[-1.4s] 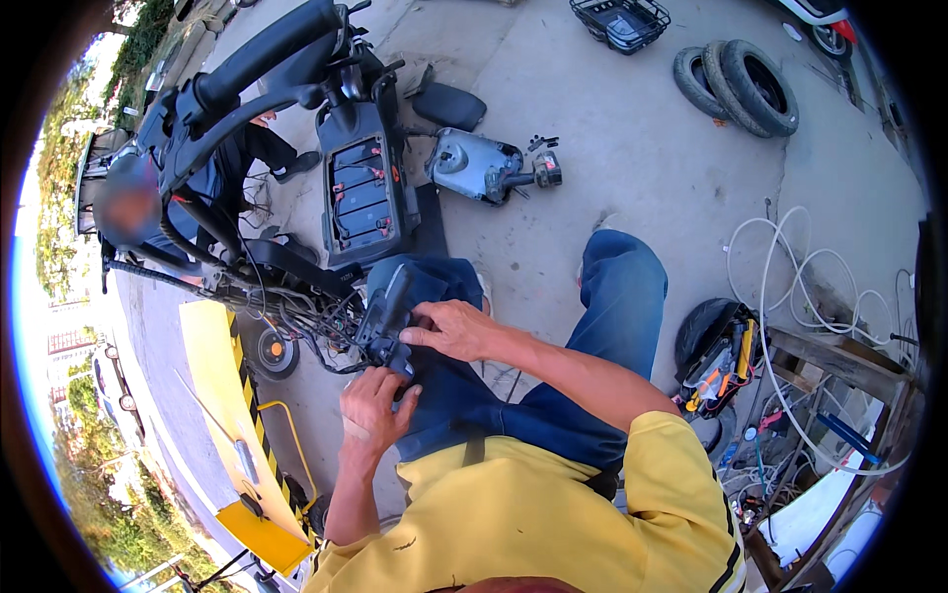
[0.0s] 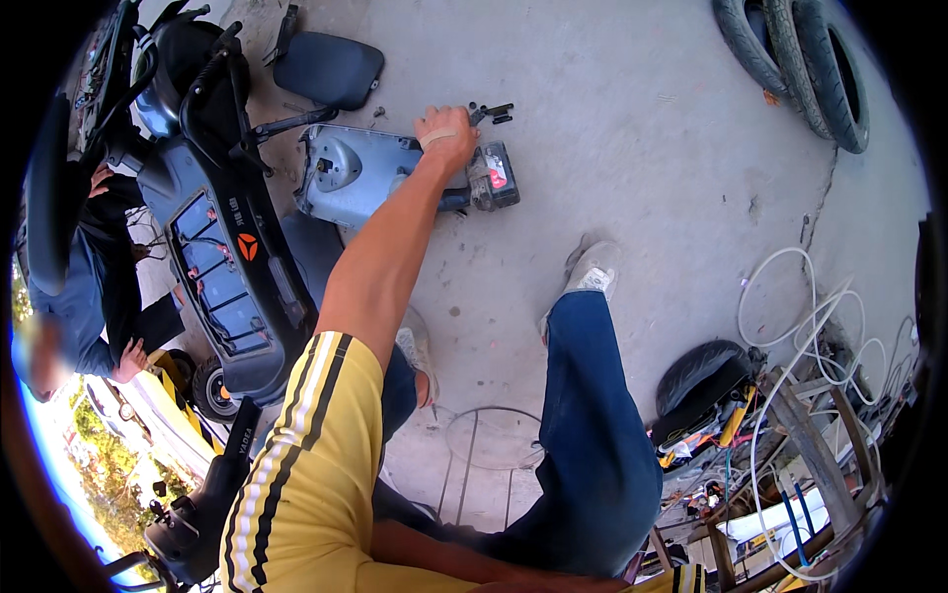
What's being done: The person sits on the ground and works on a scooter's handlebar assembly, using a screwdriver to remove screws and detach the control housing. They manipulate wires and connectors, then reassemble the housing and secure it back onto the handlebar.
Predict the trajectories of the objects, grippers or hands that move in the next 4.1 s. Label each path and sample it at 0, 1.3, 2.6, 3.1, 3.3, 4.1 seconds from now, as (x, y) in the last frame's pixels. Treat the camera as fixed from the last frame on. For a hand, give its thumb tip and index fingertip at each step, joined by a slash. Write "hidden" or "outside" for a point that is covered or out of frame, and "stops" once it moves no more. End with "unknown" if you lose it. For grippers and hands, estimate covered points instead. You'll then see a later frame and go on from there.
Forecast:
black scooter display housing with turn signals: (204, 504) (213, 497) (338, 532) (326, 518) (328, 521) (338, 514)
small black slotted plastic cover: hidden (476, 122) hidden outside (314, 592) (331, 561)
left hand: (474, 134)/(464, 126) (468, 133)/(455, 122) (441, 131)/(427, 125) outside outside/(307, 592) (332, 559)/(324, 564)
right hand: (359, 549)/(337, 518) (366, 555)/(344, 511) (353, 547)/(341, 502) (352, 533)/(332, 486) (357, 539)/(337, 494) (370, 538)/(353, 502)

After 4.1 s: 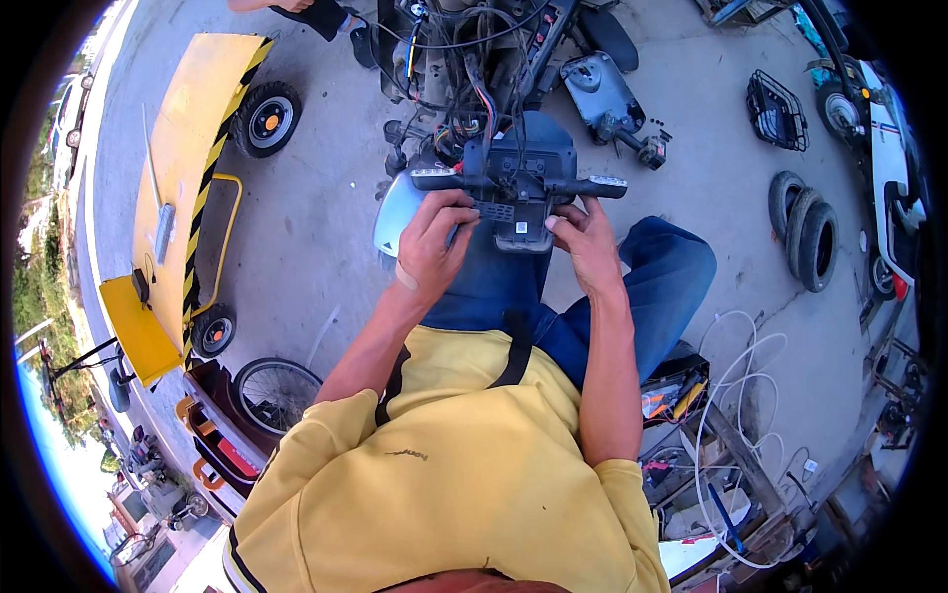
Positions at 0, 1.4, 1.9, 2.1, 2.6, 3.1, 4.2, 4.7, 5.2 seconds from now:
small black slotted plastic cover: (493, 212) (479, 229) hidden hidden hidden hidden hidden hidden (496, 178)
left hand: (472, 222)/(470, 214) (457, 213)/(476, 213) (456, 162)/(457, 175) (512, 163)/(482, 159) (517, 167)/(496, 160) (524, 165)/(503, 150) (521, 179)/(494, 156) (477, 129)/(477, 151) (478, 180)/(479, 168)
right hand: (550, 221)/(561, 186) (548, 211)/(585, 184) (523, 187)/(539, 173) (522, 183)/(537, 170) (558, 200)/(569, 189) (528, 189)/(568, 180) (526, 199)/(568, 179) (527, 190)/(569, 179) (528, 190)/(569, 179)

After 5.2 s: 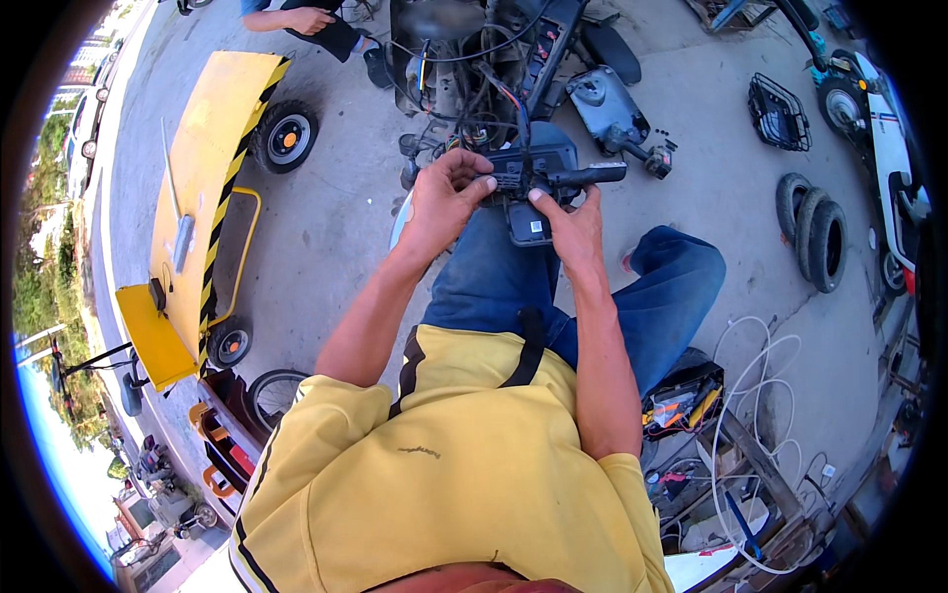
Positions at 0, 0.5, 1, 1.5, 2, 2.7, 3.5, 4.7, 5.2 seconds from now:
black scooter display housing with turn signals: (529, 185) (531, 186) (530, 189) (529, 194) (531, 195) (531, 198) (528, 201) (527, 208) (534, 214)
small black slotted plastic cover: (505, 182) (522, 194) (520, 197) (501, 191) hidden hidden hidden hidden hidden
left hand: (488, 184)/(489, 173) (508, 206)/(506, 197) (503, 212)/(504, 206) (479, 203)/(479, 194) (501, 186)/(505, 169) (497, 191)/(508, 176) (493, 195)/(499, 174) (495, 193)/(506, 182) (505, 204)/(510, 193)
right hand: (536, 195)/(576, 185) (539, 199)/(580, 182) (548, 213)/(577, 184) (550, 220)/(579, 186) (548, 221)/(581, 186) (549, 225)/(583, 181) (546, 224)/(581, 180) (551, 212)/(577, 187) (544, 187)/(566, 188)

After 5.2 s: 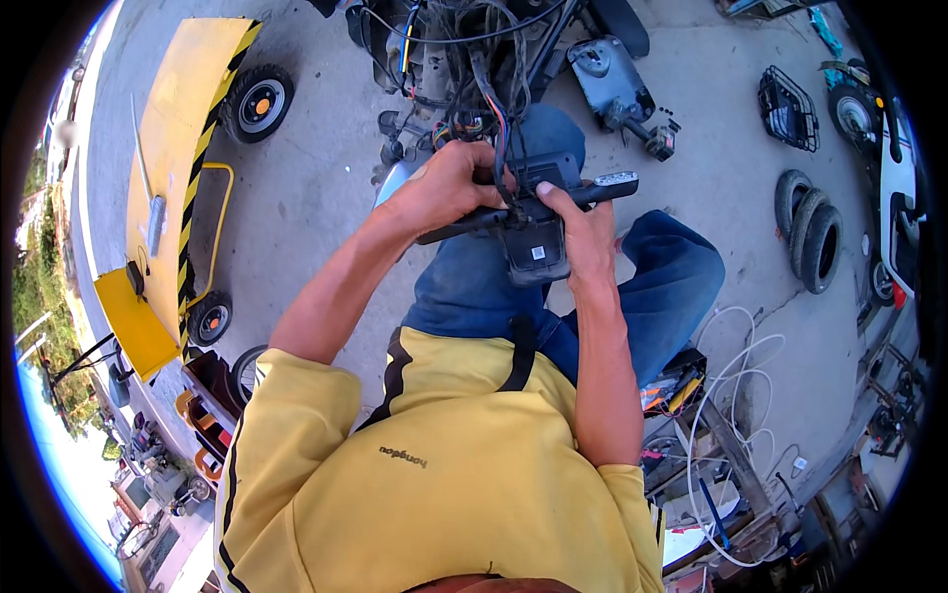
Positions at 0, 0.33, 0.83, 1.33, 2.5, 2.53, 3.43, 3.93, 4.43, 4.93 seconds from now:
small black slotted plastic cover: hidden hidden hidden hidden (492, 208) (492, 208) hidden hidden (478, 180) (463, 194)
left hand: (498, 201)/(504, 188) (501, 212)/(511, 185) (501, 250)/(513, 211) (502, 231)/(509, 194) (481, 210)/(481, 197) (482, 210)/(482, 198) (481, 188)/(481, 171) (476, 207)/(481, 182) (463, 198)/(463, 175) (446, 193)/(448, 189)
right hand: (544, 186)/(567, 181) (552, 190)/(570, 183) (554, 189)/(564, 186) (555, 187)/(564, 184) (561, 210)/(576, 185) (561, 210)/(576, 185) (552, 198)/(565, 179) (553, 208)/(572, 176) (559, 200)/(571, 169) (569, 187)/(577, 175)

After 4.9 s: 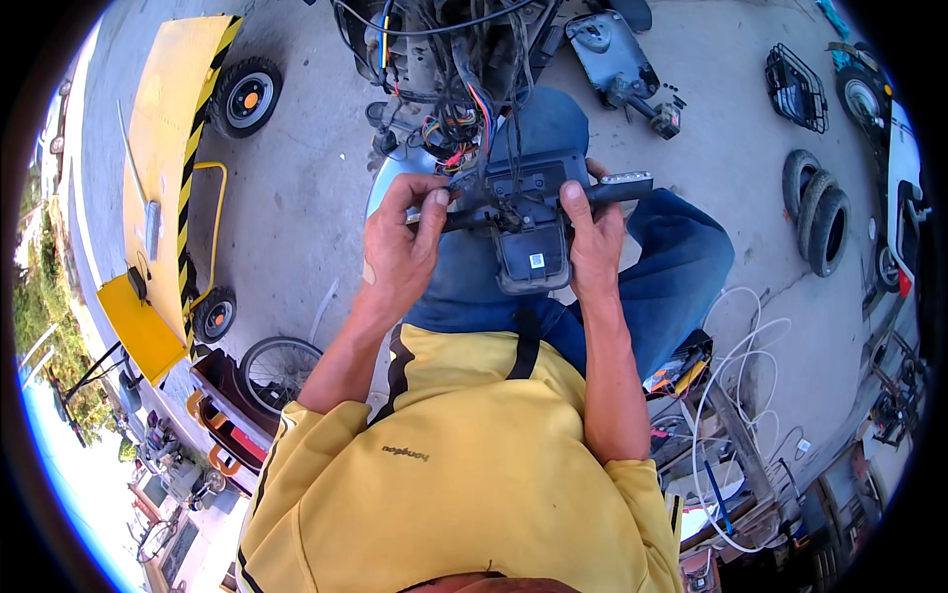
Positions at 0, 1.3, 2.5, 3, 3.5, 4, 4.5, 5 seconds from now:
small black slotted plastic cover: (458, 191) (506, 254) (496, 248) (313, 534) (317, 592) (448, 293) (492, 202) hidden
left hand: (440, 191)/(442, 186) (477, 252)/(479, 242) (467, 249)/(468, 240) (320, 496)/(346, 505) (330, 571)/(353, 569) (425, 286)/(431, 282) (475, 205)/(477, 192) (476, 214)/(489, 196)
right hand: (571, 181)/(580, 163) (572, 189)/(580, 147) (585, 175)/(573, 145) (576, 172)/(568, 147) (573, 180)/(573, 149) (578, 206)/(586, 148) (568, 190)/(571, 146) (569, 190)/(569, 148)

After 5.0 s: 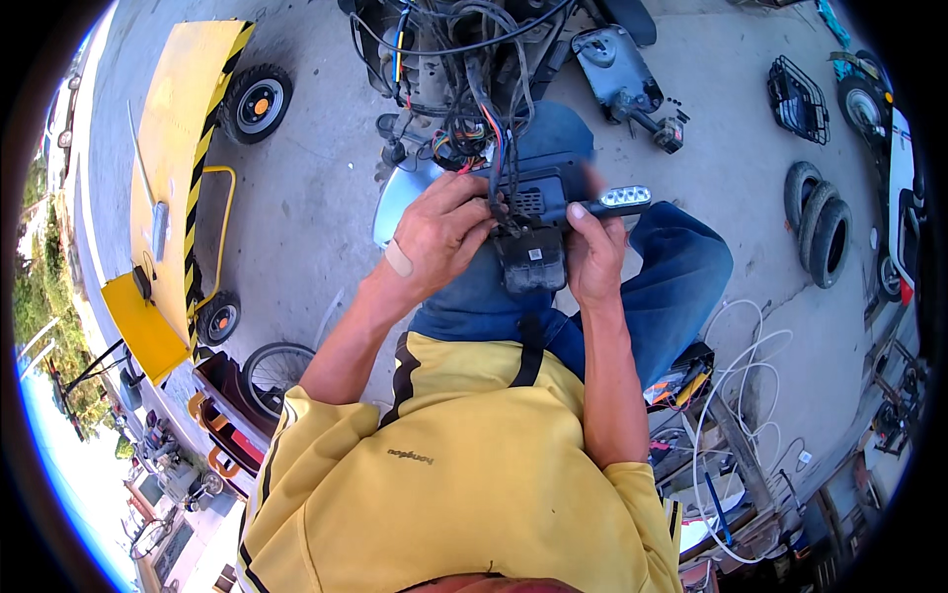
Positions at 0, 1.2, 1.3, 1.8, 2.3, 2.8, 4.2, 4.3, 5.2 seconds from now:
left hand: (483, 225)/(496, 208) (487, 212)/(493, 195) (489, 212)/(489, 199) (490, 218)/(489, 208) (505, 206)/(497, 199) (512, 209)/(497, 179) (521, 185)/(512, 174) (524, 196)/(513, 178) (517, 226)/(509, 170)
right hand: (573, 204)/(574, 163) (571, 199)/(573, 165) (571, 199)/(573, 165) (571, 198)/(572, 168) (558, 190)/(585, 172) (545, 193)/(593, 170) (556, 192)/(584, 179) (555, 193)/(583, 181) (551, 206)/(591, 189)

